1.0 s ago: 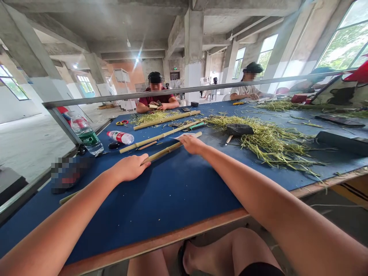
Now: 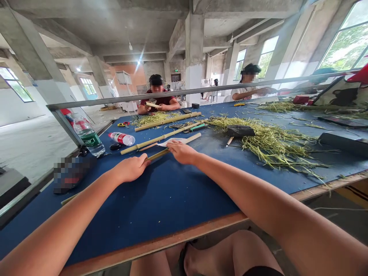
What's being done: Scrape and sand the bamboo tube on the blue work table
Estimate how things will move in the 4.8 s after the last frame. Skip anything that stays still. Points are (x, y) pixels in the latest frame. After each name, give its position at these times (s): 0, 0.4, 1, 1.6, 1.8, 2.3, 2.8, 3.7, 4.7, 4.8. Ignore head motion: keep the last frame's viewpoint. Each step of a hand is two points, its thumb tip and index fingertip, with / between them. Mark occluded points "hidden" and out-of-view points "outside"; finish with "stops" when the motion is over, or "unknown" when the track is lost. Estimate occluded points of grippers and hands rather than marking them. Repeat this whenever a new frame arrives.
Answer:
sheet of sandpaper: (171, 142) (196, 134) (196, 133) (194, 133) (174, 141) (187, 135) (190, 134) (171, 142) (167, 145) (177, 140)
right hand: (170, 148)/(166, 145) (192, 137)/(189, 137) (191, 138)/(188, 136) (189, 138)/(186, 137) (175, 146)/(171, 143) (183, 141)/(180, 139) (187, 139)/(184, 137) (171, 149)/(172, 148) (168, 151)/(163, 146) (177, 145)/(173, 141)

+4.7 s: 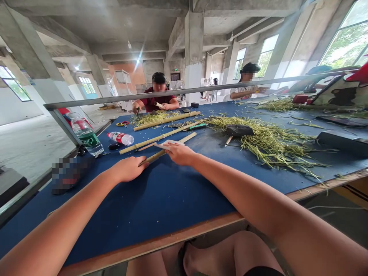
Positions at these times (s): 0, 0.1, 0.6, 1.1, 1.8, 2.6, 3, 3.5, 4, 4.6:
sheet of sandpaper: (166, 145) (176, 140) (168, 144) (169, 144) (164, 147) (171, 143) (175, 142) (186, 136) (185, 136) (170, 144)
right hand: (167, 151)/(162, 146) (176, 144)/(173, 141) (168, 150)/(163, 145) (170, 149)/(165, 145) (165, 153)/(159, 148) (174, 147)/(169, 142) (173, 148)/(169, 143) (183, 141)/(180, 136) (184, 140)/(181, 137) (173, 148)/(167, 144)

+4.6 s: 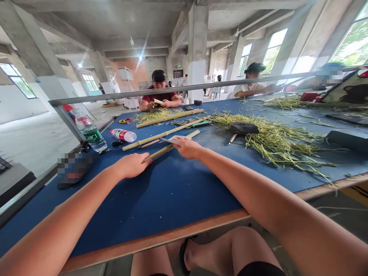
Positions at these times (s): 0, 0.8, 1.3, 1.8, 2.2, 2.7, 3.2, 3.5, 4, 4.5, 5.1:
bamboo tube with finger holes: (149, 159) (149, 158) (148, 158) (148, 158) (148, 158) (148, 158) (148, 159) (148, 158) (148, 158) (153, 155) (149, 127)
sheet of sandpaper: (173, 140) (191, 131) (165, 143) (179, 137) (164, 143) (163, 144) (164, 146) (164, 148) (168, 142) (172, 135) (177, 125)
left hand: (152, 159)/(147, 164) (153, 160)/(148, 165) (152, 160)/(147, 164) (154, 160)/(147, 164) (154, 160)/(147, 164) (153, 161)/(148, 164) (154, 162)/(148, 163) (154, 161)/(148, 164) (154, 160)/(147, 164) (149, 154)/(147, 167) (148, 148)/(151, 134)
right hand: (175, 144)/(170, 140) (189, 136)/(186, 133) (168, 149)/(162, 144) (180, 141)/(177, 137) (166, 151)/(162, 145) (167, 157)/(162, 146) (169, 152)/(163, 147) (170, 151)/(163, 147) (172, 148)/(168, 142) unknown

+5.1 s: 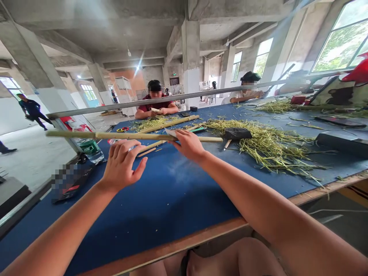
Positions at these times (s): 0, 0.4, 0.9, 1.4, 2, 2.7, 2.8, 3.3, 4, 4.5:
bamboo tube with finger holes: (144, 136) (155, 77) (186, 113) (180, 128) (170, 139) (171, 137) (165, 141) (148, 160) (147, 164) (149, 164)
sheet of sandpaper: (171, 134) (173, 124) (166, 132) (168, 137) (164, 142) (173, 134) (190, 128) (177, 139) (169, 147) (167, 147)
left hand: (143, 159)/(146, 145) (152, 161)/(153, 151) (160, 167)/(157, 158) (140, 163)/(139, 162) (147, 160)/(145, 158) (146, 159)/(143, 158) (146, 159)/(141, 160) (148, 166)/(137, 174) (149, 168)/(138, 176) (150, 167)/(141, 172)
right hand: (168, 141)/(169, 136) (171, 124)/(175, 128) (180, 120)/(176, 126) (185, 119)/(181, 126) (161, 156)/(170, 138) (178, 137)/(179, 138) (193, 131)/(194, 131) (189, 137)/(188, 134) (173, 154)/(169, 146) (171, 153)/(165, 149)

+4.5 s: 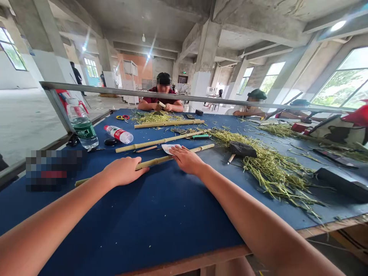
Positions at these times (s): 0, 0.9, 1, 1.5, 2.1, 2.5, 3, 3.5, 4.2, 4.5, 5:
bamboo tube with finger holes: (148, 163) (154, 163) (152, 164) (153, 163) (144, 163) (135, 163) (132, 166) (134, 167) (134, 167) (133, 166) (133, 164)
sheet of sandpaper: (170, 149) (174, 149) (186, 144) (195, 142) (200, 143) (190, 144) (184, 145) (189, 144) (192, 142) (182, 146) (187, 143)
left hand: (149, 168)/(138, 170) (157, 166)/(142, 168) (156, 166)/(141, 168) (155, 167)/(138, 172) (148, 168)/(129, 173) (147, 166)/(131, 167) (148, 167)/(128, 172) (150, 168)/(131, 174) (149, 167)/(129, 175) (149, 167)/(130, 174) (148, 164)/(133, 170)
right hand: (173, 156)/(167, 150) (176, 155)/(169, 151) (185, 150)/(181, 147) (194, 146)/(190, 145) (196, 147)/(193, 146) (189, 149)/(185, 148) (185, 150)/(179, 146) (190, 148)/(186, 145) (192, 147)/(188, 145) (184, 152)/(178, 148) (186, 151)/(181, 146)

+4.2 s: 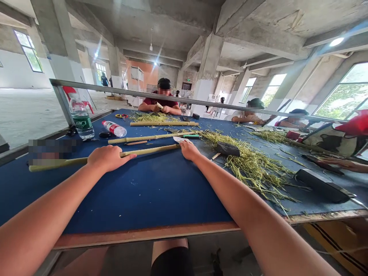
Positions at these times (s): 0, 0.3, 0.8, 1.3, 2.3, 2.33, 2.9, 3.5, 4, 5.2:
sheet of sandpaper: (181, 140) (170, 142) (176, 139) (179, 140) (181, 139) (179, 139) (177, 140) (171, 142) (174, 141) (167, 140)
left hand: (136, 156)/(117, 162) (136, 155)/(119, 162) (135, 152)/(121, 158) (134, 156)/(120, 159) (133, 156)/(123, 155) (133, 156)/(123, 155) (134, 155)/(124, 156) (134, 155)/(120, 161) (133, 157)/(122, 161) (133, 155)/(122, 159)
right hand: (180, 143)/(177, 142) (171, 147)/(167, 143) (174, 146)/(171, 142) (177, 145)/(175, 141) (181, 143)/(178, 141) (179, 144)/(177, 141) (176, 145)/(173, 142) (172, 147)/(170, 143) (175, 146)/(172, 142) (175, 145)/(171, 142)

